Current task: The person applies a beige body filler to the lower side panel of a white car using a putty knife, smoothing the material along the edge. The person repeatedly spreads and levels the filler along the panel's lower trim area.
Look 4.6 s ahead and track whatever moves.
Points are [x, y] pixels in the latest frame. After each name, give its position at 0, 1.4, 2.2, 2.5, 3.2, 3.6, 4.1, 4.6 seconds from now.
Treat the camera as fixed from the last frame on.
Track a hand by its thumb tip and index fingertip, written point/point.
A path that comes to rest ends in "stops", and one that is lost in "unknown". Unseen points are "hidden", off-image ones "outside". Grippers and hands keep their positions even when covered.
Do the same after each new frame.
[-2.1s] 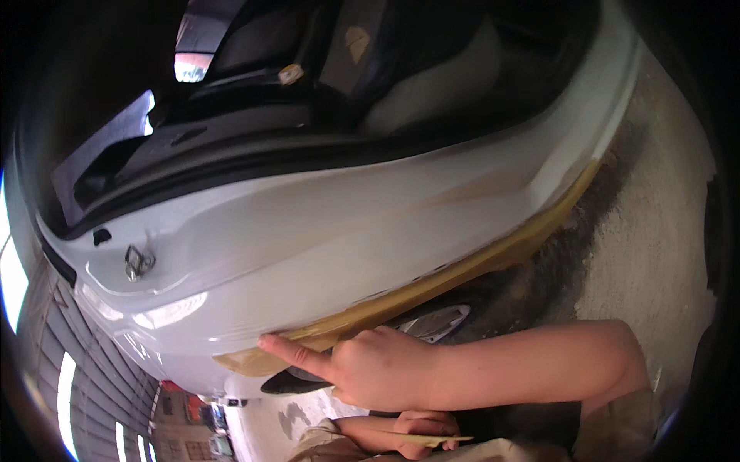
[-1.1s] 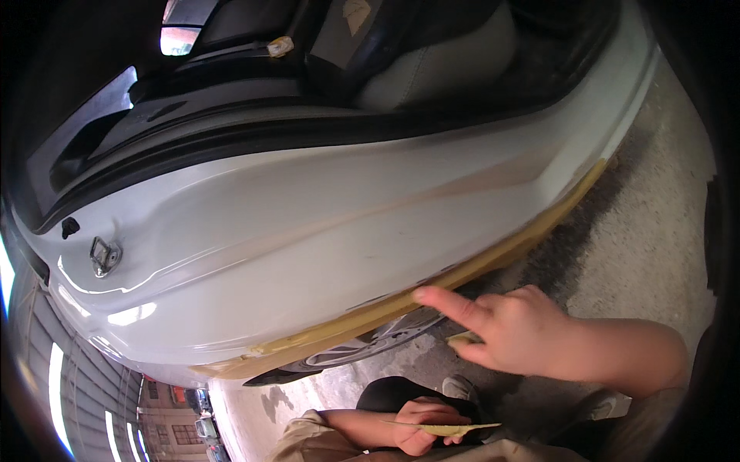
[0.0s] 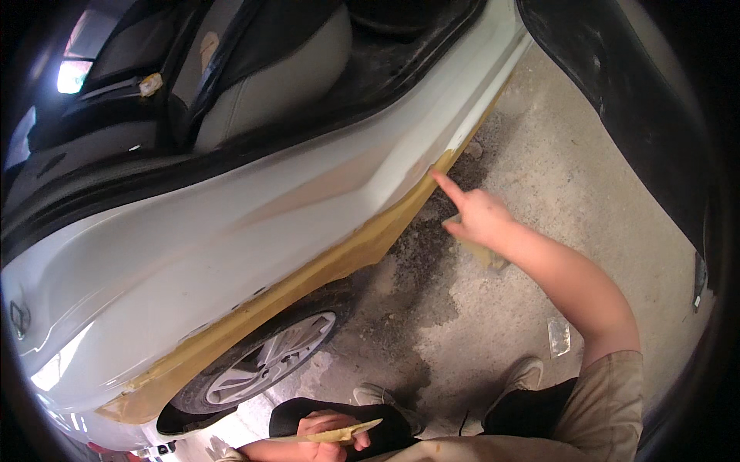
wide putty knife with beige filler: [338, 434] [320, 456] [317, 460] [319, 460] [324, 458] stops
rectangular filler-stained spreader: [484, 254] [431, 316] [415, 319] [421, 313] [416, 325] [383, 308] [384, 298] [385, 289]
left hand: [332, 442]/[361, 438] outside/[349, 447] outside/[338, 449] outside/[339, 448] [313, 461]/[341, 447] [313, 459]/[340, 451] [307, 452]/[338, 451] [313, 452]/[339, 450]
right hand: [450, 226]/[431, 171] [395, 293]/[410, 216] [384, 294]/[407, 217] [389, 288]/[412, 214] [385, 299]/[404, 222] [380, 316]/[357, 261] [385, 303]/[357, 252] [391, 294]/[360, 248]

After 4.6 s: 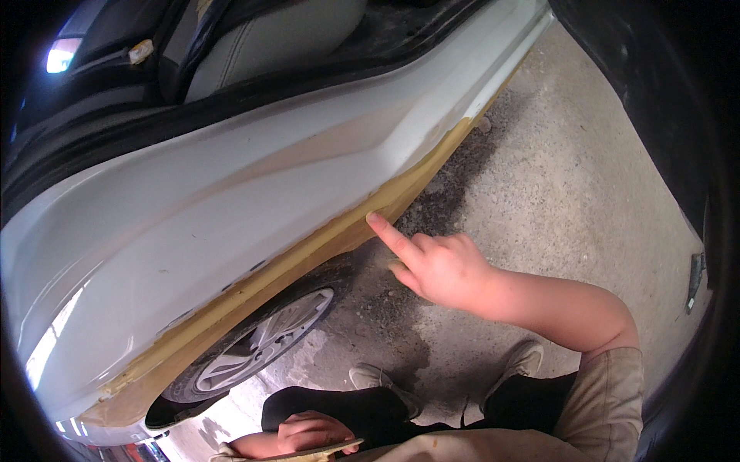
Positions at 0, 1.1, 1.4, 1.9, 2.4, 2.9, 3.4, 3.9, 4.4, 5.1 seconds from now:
wide putty knife with beige filler: [326, 449] [326, 449] [323, 449] [347, 435] [350, 440] [349, 439] [308, 416] [344, 406] [346, 444] [359, 461]
rectangular filler-stained spreader: [395, 264] [391, 335] [359, 339] [251, 381] [214, 415] [193, 433] [329, 444] [386, 461] [390, 364] [280, 415]
left hand: [319, 450]/[343, 443] [325, 455]/[350, 439] [317, 456]/[346, 443] [321, 442]/[350, 425] [314, 448]/[342, 426] [309, 449]/[348, 430] [293, 444]/[334, 411] [318, 433]/[374, 408] outside/[364, 442] [334, 461]/[355, 439]
right hand: [400, 270]/[370, 217] [363, 325]/[345, 227] [337, 345]/[297, 257] [265, 379]/[170, 337] [233, 411]/[144, 374] [214, 423]/[124, 385] [351, 435]/[226, 412] [405, 449]/[282, 425] [334, 320]/[336, 278] [249, 355]/[237, 331]

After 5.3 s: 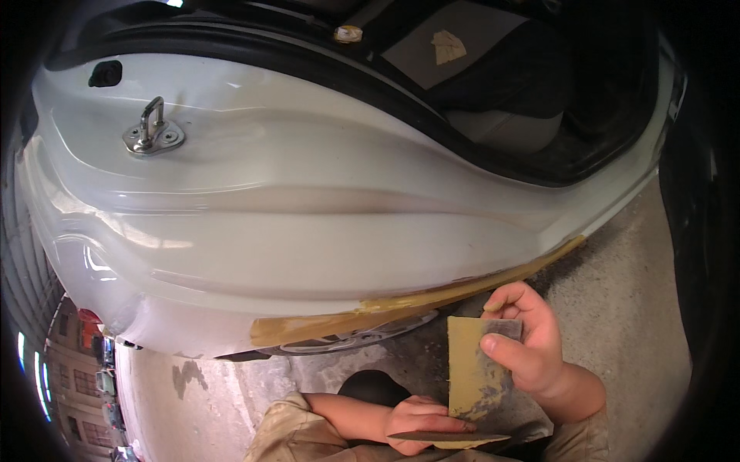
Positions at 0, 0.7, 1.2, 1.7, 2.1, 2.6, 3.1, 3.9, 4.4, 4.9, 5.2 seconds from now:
wide putty knife with beige filler: [451, 439] [457, 445] [456, 443] [453, 440] [459, 430] [470, 378] [457, 358] [453, 375] [449, 376] [380, 427] [382, 433]
rectangular filler-stained spreader: [480, 367] [426, 354] [410, 356] [389, 362] [507, 337] [542, 370] [508, 376] [501, 390] [513, 392] [446, 360] [411, 366]
left hand: [433, 442]/[458, 424] [440, 445]/[466, 431] [438, 446]/[464, 432] [431, 447]/[457, 435] [427, 440]/[458, 419] [452, 398]/[467, 417] [439, 385]/[472, 374] [442, 394]/[464, 383] [432, 400]/[461, 378] [419, 428]/[432, 421] [398, 437]/[425, 424]
right hand: [486, 338]/[486, 312] [431, 322]/[432, 294] [413, 324]/[416, 294] [387, 326]/[385, 294] [531, 291]/[531, 251] [543, 378]/[562, 371] [523, 382]/[528, 376] [506, 385]/[500, 376] [509, 392]/[510, 384] [455, 358]/[441, 319] [427, 359]/[391, 322]

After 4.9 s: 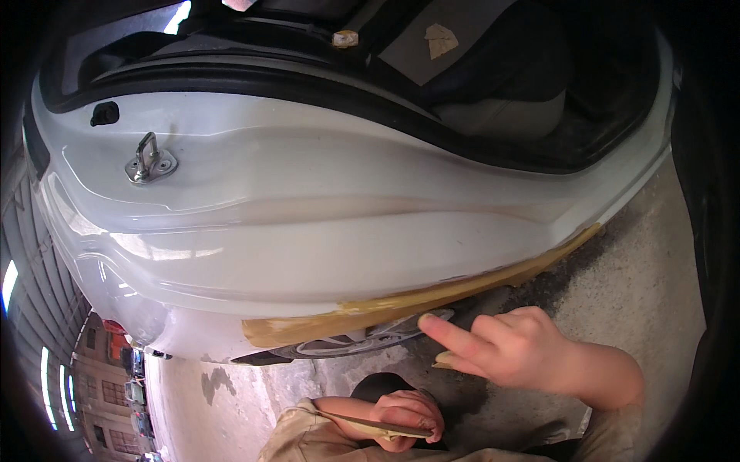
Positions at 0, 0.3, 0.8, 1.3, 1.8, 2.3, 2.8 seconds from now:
wide putty knife with beige filler: [379, 427] [382, 434] [390, 429] [390, 427] [395, 429] stops
rectangular filler-stained spreader: [445, 362] [406, 367] [401, 356] [415, 353] [428, 350] [439, 347] hidden
left hand: [419, 431]/[432, 424] [398, 439]/[425, 426] [401, 436]/[422, 422] [409, 433]/[423, 423] [415, 434]/[430, 422] stops
right hand: [457, 360]/[436, 320] [426, 361]/[382, 324] [435, 347]/[377, 322] [440, 346]/[374, 319] [462, 339]/[404, 315] [457, 340]/[422, 311] [480, 333]/[416, 314]

